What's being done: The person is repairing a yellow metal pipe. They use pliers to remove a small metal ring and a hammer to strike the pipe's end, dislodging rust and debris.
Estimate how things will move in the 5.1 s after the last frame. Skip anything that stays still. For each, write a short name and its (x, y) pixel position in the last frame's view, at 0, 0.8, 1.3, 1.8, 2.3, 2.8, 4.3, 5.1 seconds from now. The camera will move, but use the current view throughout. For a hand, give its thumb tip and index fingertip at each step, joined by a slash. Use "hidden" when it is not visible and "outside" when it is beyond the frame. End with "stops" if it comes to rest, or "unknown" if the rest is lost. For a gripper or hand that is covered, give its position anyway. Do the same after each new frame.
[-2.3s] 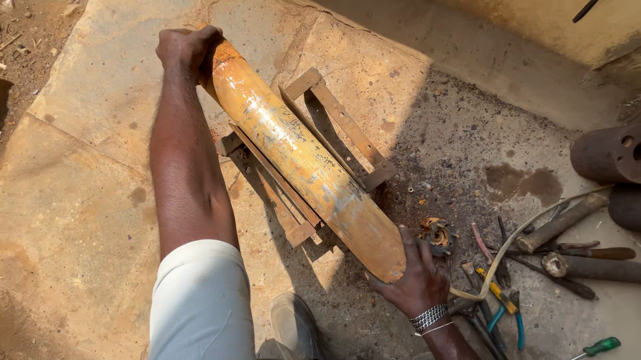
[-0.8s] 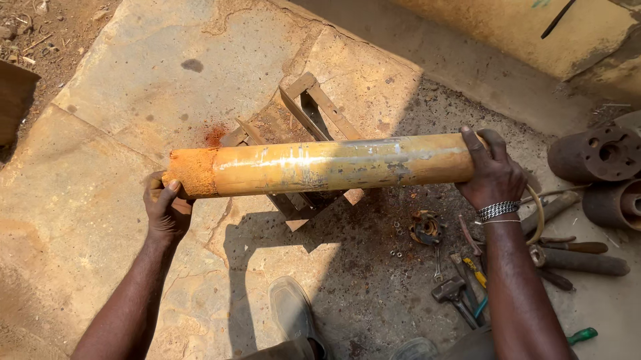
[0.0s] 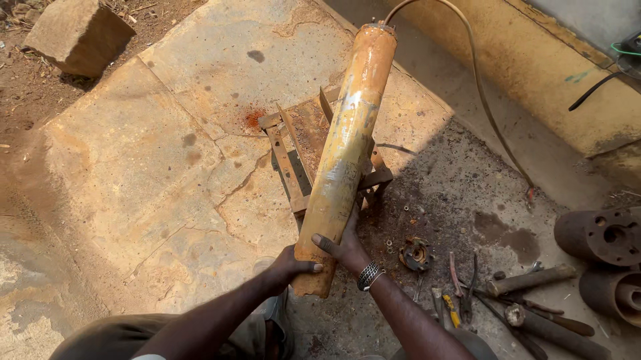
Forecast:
rusty yellow metal pipe with cable: (344, 160) (315, 158) (330, 155) (329, 154) (320, 145) (325, 144) (333, 138) (329, 140)
short heavy hammer: (408, 323) (408, 323) (408, 323) (418, 329) (383, 269) (386, 242) (396, 243) (388, 238)
left hand: (319, 270)/(321, 253) (342, 251)/(350, 243) (331, 241)/(353, 237) (336, 243)/(352, 245) (354, 254)/(372, 243) (369, 253)/(368, 241) (365, 250)/(378, 240) (367, 251)/(376, 239)
right hand: (318, 239)/(351, 200) (372, 231)/(381, 227) (427, 346)/(459, 329) (420, 339)/(439, 332) (411, 249)/(416, 241) (399, 231)/(404, 226) (397, 235)/(407, 224) (393, 236)/(401, 228)

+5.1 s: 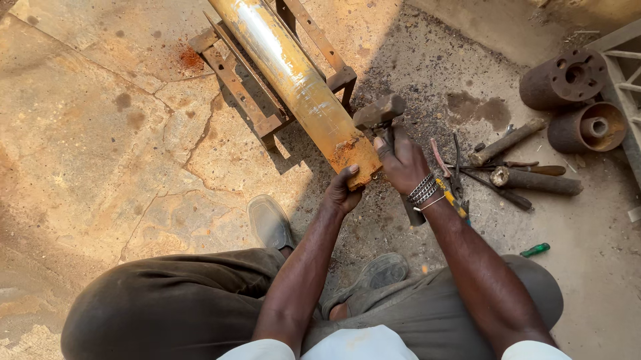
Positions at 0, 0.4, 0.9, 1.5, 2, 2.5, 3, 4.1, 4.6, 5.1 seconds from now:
rusty yellow metal pipe with cable: (282, 62) (280, 61) (280, 58) (288, 65) (278, 57) (278, 63) (283, 73) (286, 63) (278, 69) (285, 76)
short heavy hammer: (389, 135) (395, 142) (392, 143) (410, 146) (384, 141) (386, 157) (395, 153) (372, 147) (379, 165) (388, 153)
left hand: (356, 168)/(361, 155) (365, 164)/(356, 154) (356, 178)/(362, 153) (370, 170)/(354, 153) (359, 170)/(369, 157) (357, 175)/(364, 159) (357, 172)/(369, 160) (360, 176)/(373, 164) (357, 179)/(372, 159) (372, 166)/(360, 158)
right hand: (381, 142)/(386, 133) (376, 146)/(382, 133) (378, 155)/(389, 133) (387, 152)/(396, 139) (379, 153)/(387, 141) (378, 157)/(386, 141) (373, 165)/(380, 147) (371, 163)/(379, 150) (370, 164)/(380, 148) (373, 155)/(381, 139)

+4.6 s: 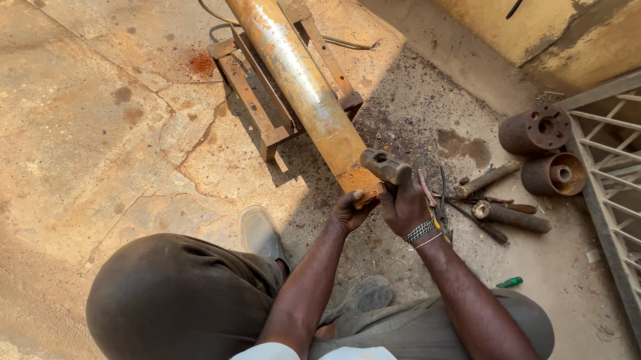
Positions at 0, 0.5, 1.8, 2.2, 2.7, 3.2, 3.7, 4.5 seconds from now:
short heavy hammer: (389, 178) (397, 168) (394, 165) (368, 162) (391, 171) (397, 169) (387, 163) (382, 176)
left hand: (359, 193)/(370, 179) (375, 183)/(359, 177) (369, 186)/(370, 172) (365, 178)/(364, 165) (369, 188)/(367, 174) (359, 191)/(363, 174) (377, 188)/(347, 176) (367, 186)/(364, 173)

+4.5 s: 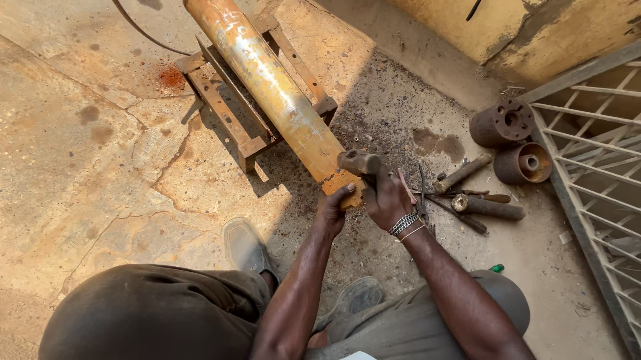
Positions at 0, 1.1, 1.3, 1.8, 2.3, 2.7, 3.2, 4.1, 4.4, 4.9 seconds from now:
short heavy hammer: (367, 175) (383, 167) (376, 161) (368, 178) (383, 157) (365, 180) (384, 163) (409, 162) (408, 150) (405, 147)
left hand: (352, 185)/(346, 173) (356, 181)/(345, 174) (360, 182)/(340, 174) (345, 192)/(355, 178) (358, 177)/(342, 173) (350, 195)/(353, 180) (365, 185)/(348, 177) (348, 197)/(347, 180) (352, 197)/(341, 179) (337, 194)/(344, 180)
right hand: (368, 173)/(373, 159) (367, 172)/(371, 160) (372, 167)/(376, 161) (364, 174)/(370, 163) (368, 169)/(373, 159) (361, 177)/(366, 168) (373, 170)/(379, 158) (387, 160)/(389, 165) (386, 164)/(396, 154) (389, 171)/(397, 154)

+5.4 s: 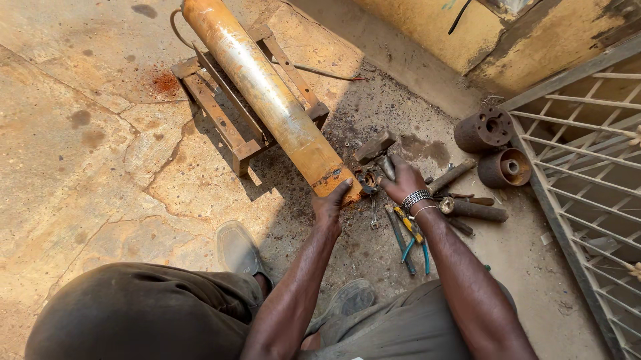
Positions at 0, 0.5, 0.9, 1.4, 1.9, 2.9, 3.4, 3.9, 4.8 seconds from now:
rusty yellow metal pipe with cable: (268, 98) (272, 99) (271, 98) (275, 96) (275, 97) (280, 101) stops
short heavy hammer: (384, 163) (370, 171) (390, 155) (373, 169) (370, 169) (406, 204) (379, 217) (382, 216) (378, 219)
left hand: (348, 185)/(330, 182) (340, 195)/(338, 176) (350, 187)/(326, 178) (345, 187)/(343, 173) (344, 190)/(339, 173) (344, 170)/(332, 173) (341, 172)/(330, 175) (340, 174)/(330, 174) (334, 177)/(332, 175)
right hand: (380, 178)/(390, 161) (376, 184)/(384, 164) (379, 176)/(387, 161) (379, 182)/(382, 164) (378, 178)/(382, 162) (388, 204)/(390, 206) (377, 220)/(380, 220) (376, 221)/(383, 210) (370, 221)/(378, 212)

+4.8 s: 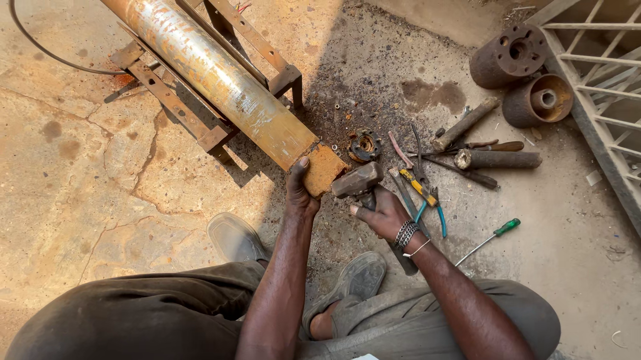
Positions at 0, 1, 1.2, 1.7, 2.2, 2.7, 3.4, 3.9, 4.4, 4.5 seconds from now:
rusty yellow metal pipe with cable: (220, 82) (217, 76) (218, 82) (218, 81) (211, 83) (210, 78) (215, 82) (207, 85) (208, 92) (216, 89)
short heavy hammer: (366, 197) (387, 184) (416, 189) (368, 196) (354, 205) (357, 197) (367, 201) (344, 202) (375, 223) (375, 217)
left hand: (306, 156)/(314, 146) (305, 160)/(313, 147) (305, 161)/(311, 147) (303, 163)/(310, 148) (298, 165)/(307, 145) (295, 165)/(306, 145) (295, 167)/(308, 146) (290, 171)/(303, 146) stops
right hand: (357, 201)/(365, 189) (375, 192)/(381, 187) (391, 183)/(394, 192) (368, 194)/(377, 191) (344, 209)/(355, 205) (347, 208)/(358, 199) (354, 203)/(357, 194) (350, 208)/(352, 195) (350, 210)/(358, 201) (353, 208)/(363, 197)

